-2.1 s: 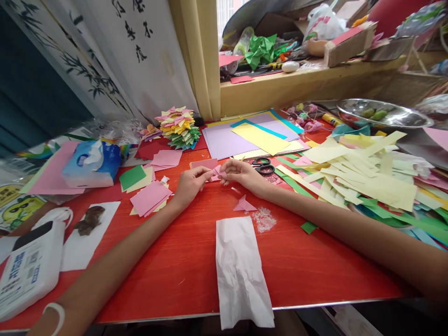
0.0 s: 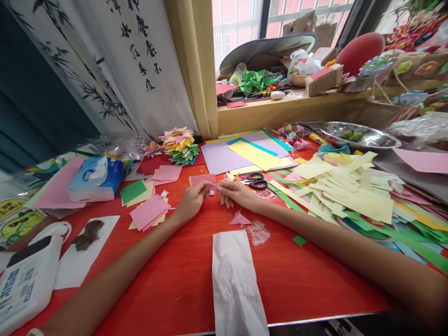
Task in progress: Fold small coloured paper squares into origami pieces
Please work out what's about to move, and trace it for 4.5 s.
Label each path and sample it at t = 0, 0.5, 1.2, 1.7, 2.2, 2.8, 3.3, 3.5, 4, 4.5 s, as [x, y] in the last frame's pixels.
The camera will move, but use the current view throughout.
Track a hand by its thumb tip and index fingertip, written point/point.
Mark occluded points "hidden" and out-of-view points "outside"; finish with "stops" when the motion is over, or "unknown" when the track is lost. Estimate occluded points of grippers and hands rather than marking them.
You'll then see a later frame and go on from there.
small folded pink paper triangle: [212, 186] [209, 180] [222, 199] [227, 212] stops
pink paper square: [202, 180] [202, 180] [202, 180] [209, 189] [202, 179] [217, 191] [219, 191] [223, 191] stops
left hand: [209, 188]/[211, 195] [199, 182]/[203, 180] [198, 186]/[200, 172] [199, 188]/[203, 180] [191, 177]/[191, 178] [207, 185]/[205, 181] [207, 189]/[209, 188] [212, 193]/[217, 187] [213, 195]/[221, 185] [215, 199]/[223, 194]
right hand: [216, 189]/[218, 196] [221, 184]/[223, 192] [221, 195]/[235, 202] [221, 184]/[236, 198] [223, 181]/[223, 189] [218, 190]/[219, 195] [221, 181]/[221, 193] [224, 180]/[219, 187] stops

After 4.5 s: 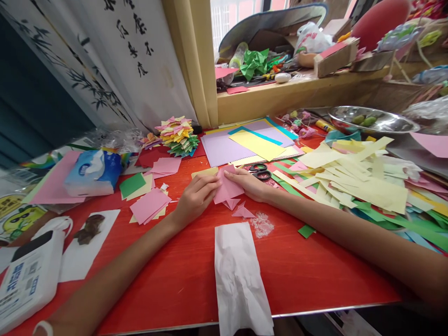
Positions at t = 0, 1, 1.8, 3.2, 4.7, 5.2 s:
pink paper square: [227, 185] [226, 187] [217, 190] [226, 183] [227, 181] [220, 188]
left hand: [216, 192]/[224, 186] [217, 188]/[222, 185] [212, 182]/[215, 179] [216, 186]/[220, 170] [214, 183]/[211, 188] [210, 178]/[210, 187]
right hand: [224, 173]/[222, 179] [223, 181]/[216, 170] [219, 193]/[215, 186] [221, 181]/[218, 181] [224, 178]/[225, 184] [224, 176]/[217, 176]

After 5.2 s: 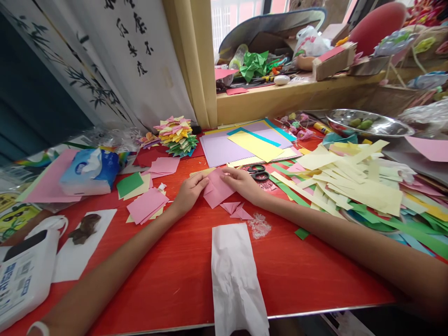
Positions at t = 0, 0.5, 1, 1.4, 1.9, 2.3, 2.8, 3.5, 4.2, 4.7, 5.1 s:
pink paper square: [218, 189] [215, 192] [212, 191] [214, 193] [214, 194] [213, 196] [213, 196] [213, 199] [214, 190] [221, 184] [219, 184]
right hand: [222, 176]/[215, 176] [225, 180]/[212, 175] [220, 179]/[209, 174] [218, 183]/[210, 179] [216, 184]/[211, 185] [215, 183]/[223, 191] [216, 185]/[227, 191] [214, 186]/[227, 193] [220, 174]/[227, 183] [218, 181]/[217, 184] [221, 178]/[213, 174]

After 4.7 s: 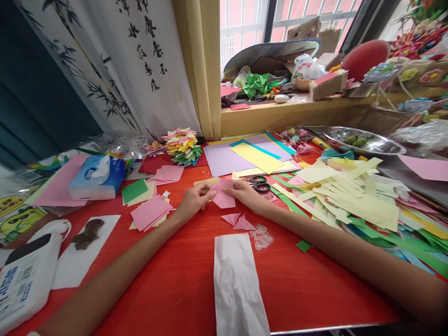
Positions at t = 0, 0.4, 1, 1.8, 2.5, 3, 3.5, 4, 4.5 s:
pink paper square: [224, 194] [223, 194] [218, 196] [222, 199] [224, 204] [225, 206] stops
left hand: [216, 193]/[211, 195] [216, 191]/[211, 200] [213, 187]/[209, 199] [215, 191]/[213, 202] [218, 195]/[218, 203] [218, 192]/[216, 199] [215, 192]/[214, 198] [216, 193]/[215, 198] [218, 195]/[217, 200]
right hand: [222, 191]/[220, 194] [225, 188]/[216, 184] [225, 189]/[214, 181] [223, 191]/[216, 188] [221, 192]/[214, 191] [220, 196]/[213, 190] [218, 196]/[213, 196] [219, 196]/[221, 202] [218, 196]/[224, 204]

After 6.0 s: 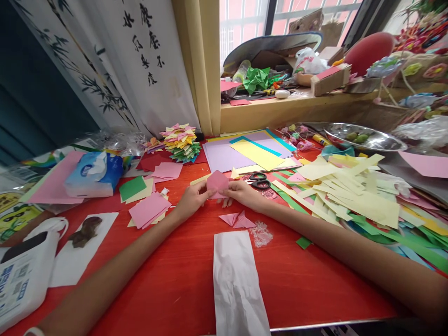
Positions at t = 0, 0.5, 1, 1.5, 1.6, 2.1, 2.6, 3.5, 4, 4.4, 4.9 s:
pink paper square: [218, 183] [219, 189] [217, 191] [221, 195] [223, 195] [215, 192] [222, 191] [224, 192] [224, 192] [224, 192] [223, 197]
left hand: [216, 190]/[216, 192] [214, 188]/[209, 192] [211, 185]/[213, 180] [214, 189]/[220, 182] [214, 190]/[221, 183] [207, 184]/[213, 179] [211, 189]/[214, 186] [215, 193]/[221, 181] [213, 193]/[222, 176] [215, 195]/[224, 178] [216, 189]/[218, 182]
right hand: [218, 191]/[218, 197] [223, 182]/[225, 191] [223, 185]/[218, 190] [226, 183]/[218, 181] [225, 182]/[218, 180] [222, 181]/[218, 188] [225, 181]/[225, 189] [226, 181]/[224, 187] [228, 178]/[223, 183] [225, 183]/[221, 186] [221, 189]/[220, 193]

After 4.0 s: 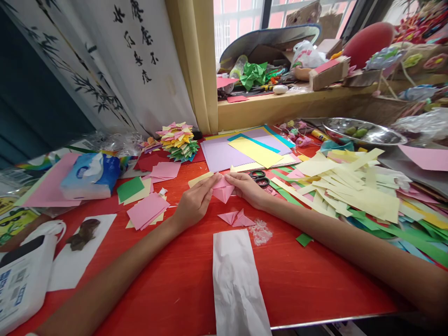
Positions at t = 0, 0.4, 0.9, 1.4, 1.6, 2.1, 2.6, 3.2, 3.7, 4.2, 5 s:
pink paper square: [223, 190] [223, 191] [222, 196] [221, 197] [222, 197] [220, 201] [221, 203] [219, 201] [222, 195] [223, 191] [224, 188]
left hand: [212, 192]/[221, 174] [214, 194]/[223, 177] [214, 188]/[217, 181] [216, 191]/[220, 179] [216, 191]/[221, 180] [215, 188]/[218, 188] [217, 189]/[215, 192] [215, 188]/[214, 191] [215, 188]/[212, 194] [215, 188]/[210, 195] [212, 184]/[212, 190]
right hand: [226, 176]/[222, 181] [224, 181]/[220, 185] [220, 187]/[220, 191] [221, 186]/[219, 191] [221, 186]/[219, 191] [218, 190]/[220, 196] [217, 192]/[219, 198] [218, 191]/[223, 198] [221, 186]/[224, 192] [224, 182]/[225, 187] [224, 179]/[225, 184]

